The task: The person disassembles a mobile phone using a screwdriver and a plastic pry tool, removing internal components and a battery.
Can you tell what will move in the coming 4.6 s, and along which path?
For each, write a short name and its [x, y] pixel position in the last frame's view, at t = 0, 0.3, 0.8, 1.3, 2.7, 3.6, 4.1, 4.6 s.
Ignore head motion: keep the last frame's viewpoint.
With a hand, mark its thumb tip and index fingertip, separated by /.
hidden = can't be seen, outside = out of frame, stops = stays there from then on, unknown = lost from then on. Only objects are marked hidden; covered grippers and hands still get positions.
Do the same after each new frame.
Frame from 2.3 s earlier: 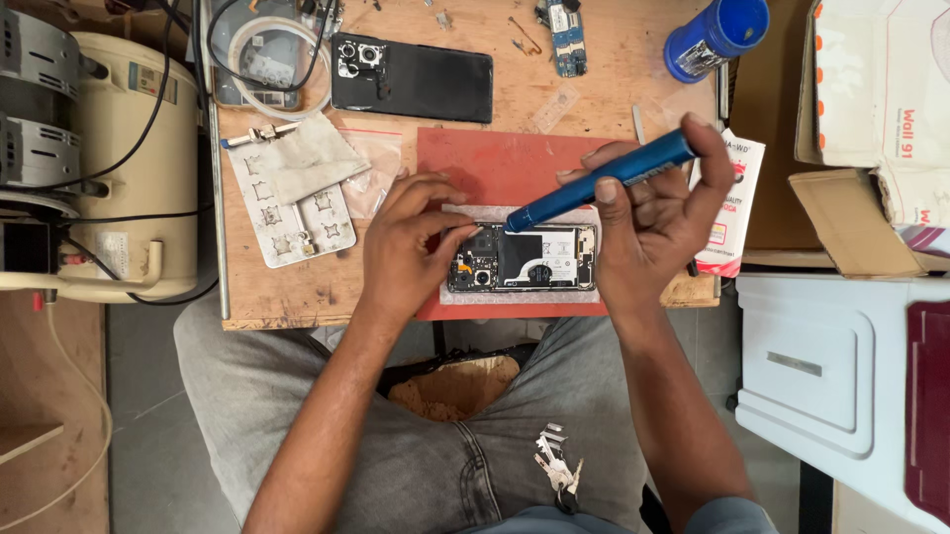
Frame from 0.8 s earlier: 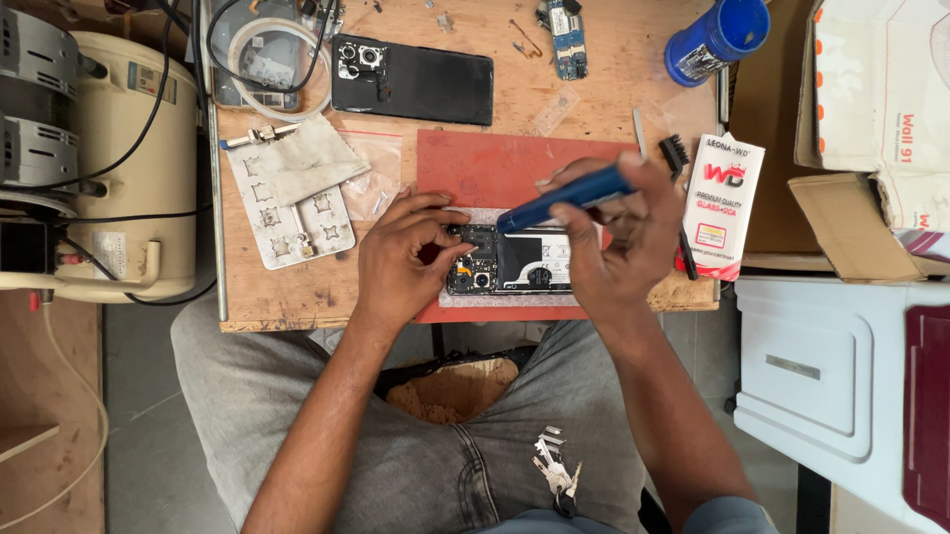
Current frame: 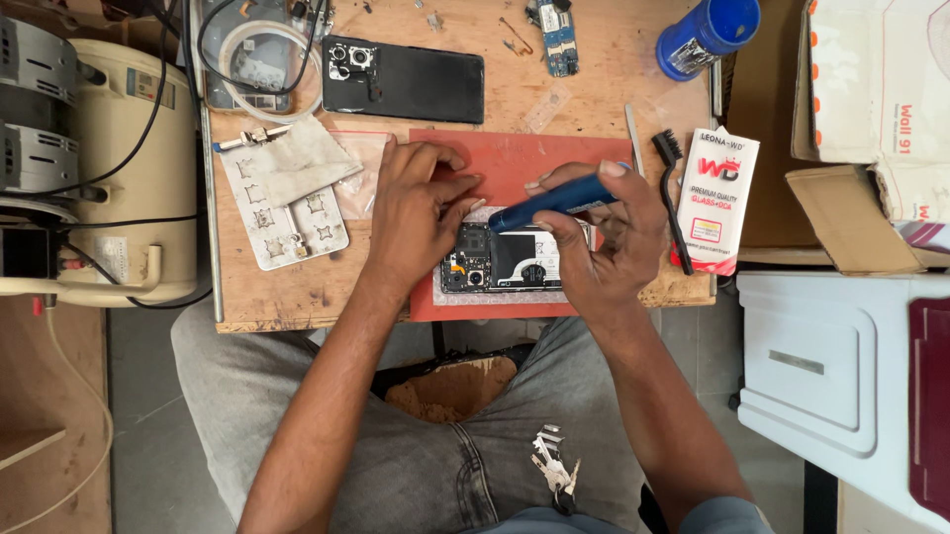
blue electric screwdriver: [557, 200] [560, 201] [566, 199] [595, 195] [544, 293] [558, 276] [560, 276] [566, 268]
left hand: [477, 206]/[478, 182] [449, 215]/[456, 192] [479, 245]/[483, 217] [479, 238]/[480, 229] [461, 240]/[478, 223] [446, 192]/[459, 189] [443, 196]/[463, 188] [468, 232]/[471, 219]
right hand: [539, 212]/[608, 165] [545, 212]/[614, 165] [553, 208]/[625, 162] [588, 199]/[669, 161] [511, 318]/[564, 287] [549, 291]/[608, 260] [548, 291]/[608, 258] [557, 286]/[622, 240]

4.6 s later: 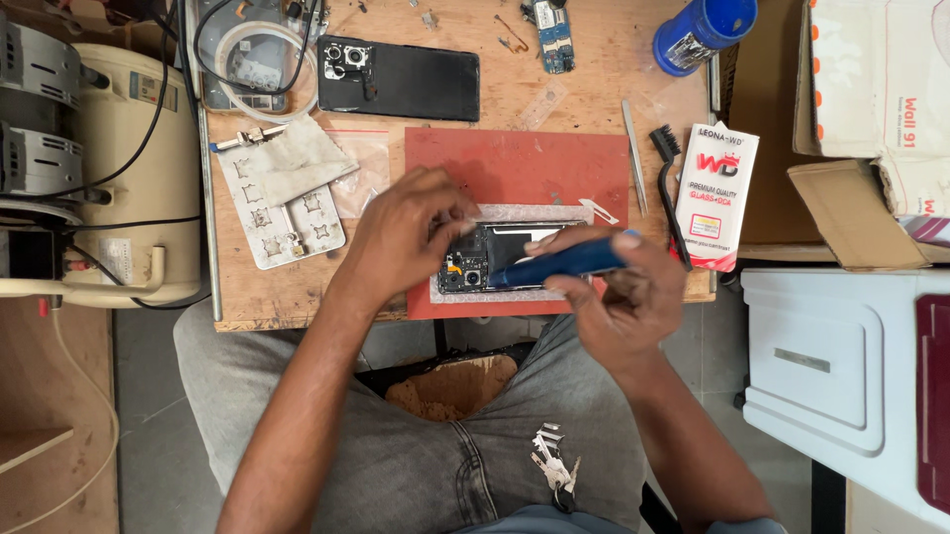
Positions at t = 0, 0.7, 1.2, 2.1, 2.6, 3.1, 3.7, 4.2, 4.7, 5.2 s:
blue electric screwdriver: [560, 264] [559, 218] [536, 228] [517, 248] [521, 238] [579, 196] [515, 181] [474, 204] [477, 197] [498, 192]
left hand: [465, 228]/[467, 216] [456, 194]/[465, 182] [464, 194]/[471, 180] [448, 254]/[453, 225] [461, 284]/[462, 247] [481, 243]/[472, 234] [463, 202]/[466, 182] [444, 301]/[434, 212] [446, 307]/[436, 221] [448, 249]/[444, 213]
right hand: [552, 282]/[614, 235] [557, 218]/[628, 178] [528, 238]/[586, 185] [500, 277]/[540, 219] [516, 245]/[575, 193] [577, 195]/[668, 152] [509, 185]/[569, 135] [449, 229]/[484, 179] [462, 221]/[496, 157] [488, 202]/[536, 146]

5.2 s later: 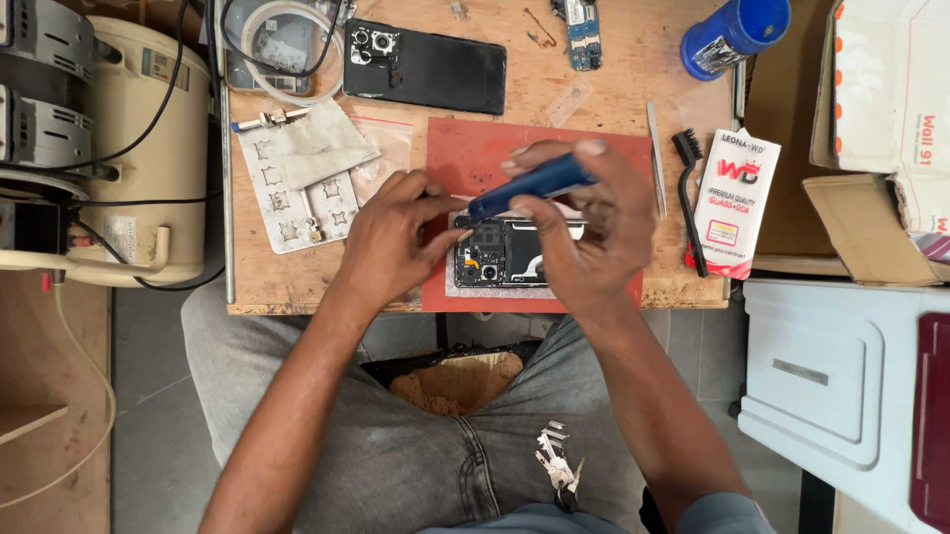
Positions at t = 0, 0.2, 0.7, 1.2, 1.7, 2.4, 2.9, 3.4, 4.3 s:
blue electric screwdriver: [531, 185] [563, 180] [540, 209] [515, 233] [560, 213] [510, 258] [518, 249] [528, 240] [526, 245]
left hand: [464, 242]/[462, 206] [474, 226]/[469, 212] [472, 205]/[475, 188] [452, 236]/[461, 218] [474, 252]/[473, 235] [467, 233]/[462, 224] [482, 216]/[478, 207] [478, 219]/[475, 206] [474, 194]/[473, 182]
right hand: [518, 195]/[578, 142] [551, 189]/[635, 137] [530, 217]/[594, 165] [490, 253]/[536, 211] [555, 221]/[626, 173] [485, 287]/[523, 249] [491, 274]/[533, 232] [501, 263]/[550, 220] [510, 272]/[554, 223]

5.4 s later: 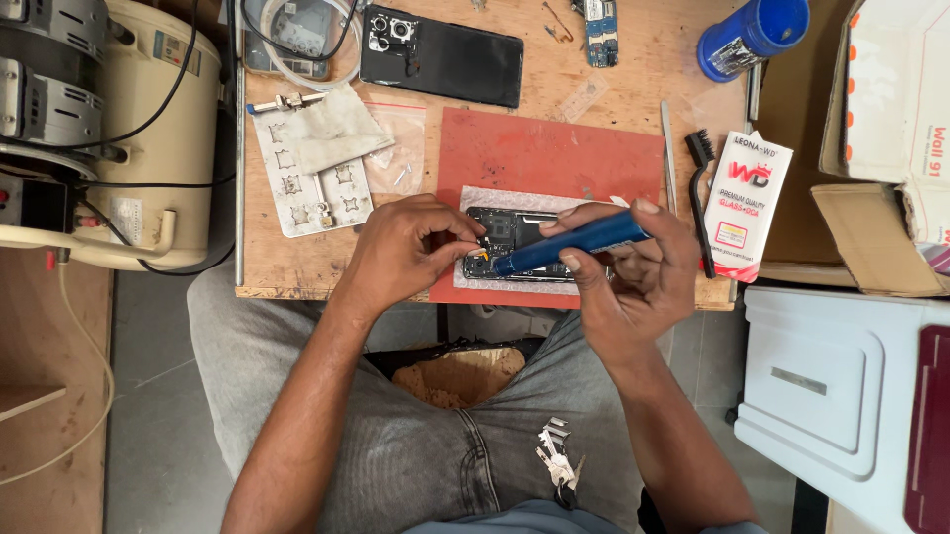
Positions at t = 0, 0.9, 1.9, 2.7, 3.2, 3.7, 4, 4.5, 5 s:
blue electric screwdriver: [573, 242] [589, 239] [519, 267] [572, 235] [691, 274] [717, 284] [604, 255] [584, 248] [573, 242]
left hand: [478, 248]/[471, 238] [489, 270]/[491, 252] [467, 243]/[465, 230] [476, 267]/[474, 252] [492, 188]/[493, 177] [502, 182]/[505, 170] [507, 232]/[518, 207] [518, 260]/[530, 233] [504, 239]/[505, 222]
right hand: [568, 250]/[634, 201] [585, 244]/[676, 200] [507, 291]/[552, 250] [562, 239]/[647, 200] [690, 268]/[814, 254] [732, 278]/[828, 240] [579, 259]/[587, 219] [553, 256]/[567, 228] [537, 260]/[573, 237]

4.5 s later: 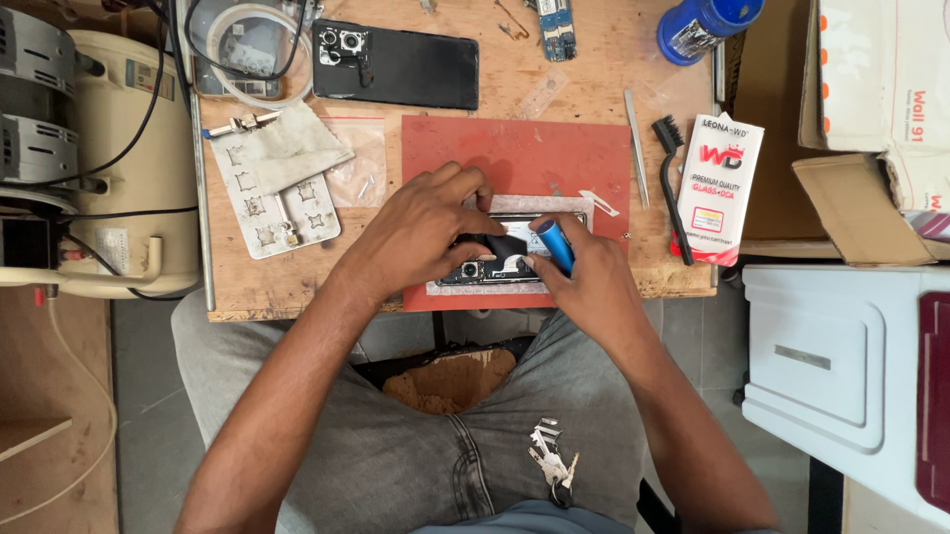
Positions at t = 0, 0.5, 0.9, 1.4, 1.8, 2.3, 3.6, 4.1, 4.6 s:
blue electric screwdriver: [557, 246] [547, 241] [545, 239] [548, 238] [580, 282] [553, 106] [639, 173] stops
black motherboard cover with flap: [482, 246] [468, 242] [467, 240] [408, 166] [496, 243] [522, 152] [509, 156] stops
left hand: [489, 264]/[499, 235] [475, 243]/[474, 226] [477, 232]/[474, 217] [405, 153]/[383, 113] [492, 273]/[486, 275] [474, 298]/[437, 209] [470, 298]/[441, 198] [471, 303]/[445, 210] [466, 307]/[452, 220]
right hand: [528, 256]/[540, 226] [513, 261]/[548, 234] [512, 260]/[547, 233] [515, 258]/[545, 239] [519, 244]/[514, 238] [526, 148]/[536, 121] [620, 144]/[648, 75] [529, 300]/[541, 207] [532, 310]/[542, 215]

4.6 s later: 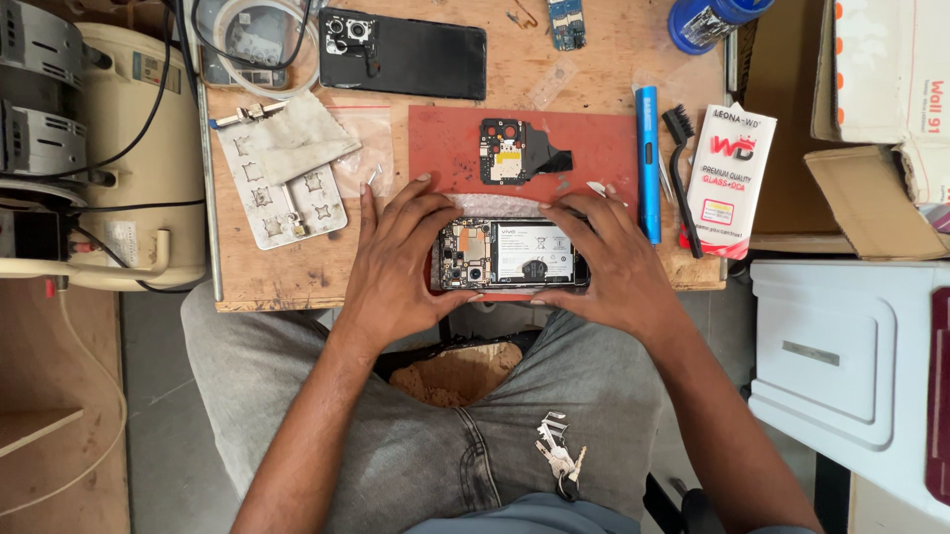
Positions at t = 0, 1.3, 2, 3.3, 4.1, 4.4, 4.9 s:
left hand: [472, 300]/[458, 213] [475, 303]/[467, 259] stops
right hand: [537, 304]/[549, 208] [517, 260]/[513, 237] [485, 251]/[487, 236] [495, 242]/[491, 232] [488, 242]/[485, 219] [493, 208]/[492, 198] [525, 229]/[519, 222]

